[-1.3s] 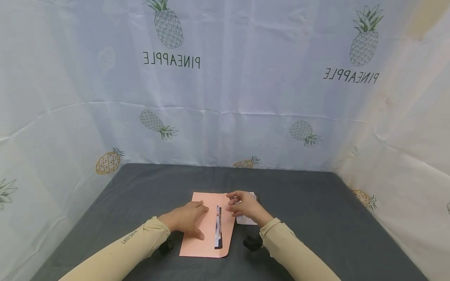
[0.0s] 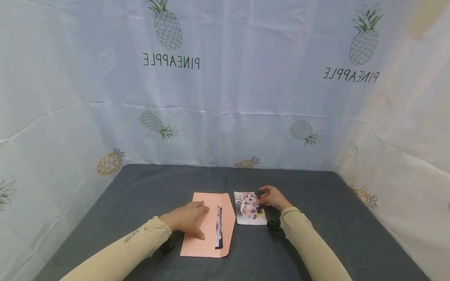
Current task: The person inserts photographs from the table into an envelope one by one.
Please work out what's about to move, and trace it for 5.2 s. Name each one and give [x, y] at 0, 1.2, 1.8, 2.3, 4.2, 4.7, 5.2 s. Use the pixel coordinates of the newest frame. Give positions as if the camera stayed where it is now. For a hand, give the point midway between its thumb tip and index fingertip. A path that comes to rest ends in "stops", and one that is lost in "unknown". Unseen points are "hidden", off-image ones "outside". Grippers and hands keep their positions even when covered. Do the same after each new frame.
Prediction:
kitten photograph: [250, 208] [250, 209] [251, 209] [253, 203] [237, 216] stops
right hand: [259, 199] [258, 201] [259, 198] [262, 188] [244, 199] stops

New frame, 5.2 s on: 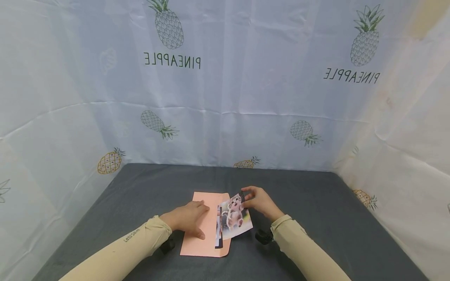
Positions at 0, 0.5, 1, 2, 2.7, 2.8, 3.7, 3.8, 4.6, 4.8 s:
kitten photograph: [235, 217] [236, 217] [235, 217] [234, 220] [229, 224] stops
right hand: [241, 200] [241, 202] [241, 203] [240, 205] [235, 211] [234, 211] [232, 214] stops

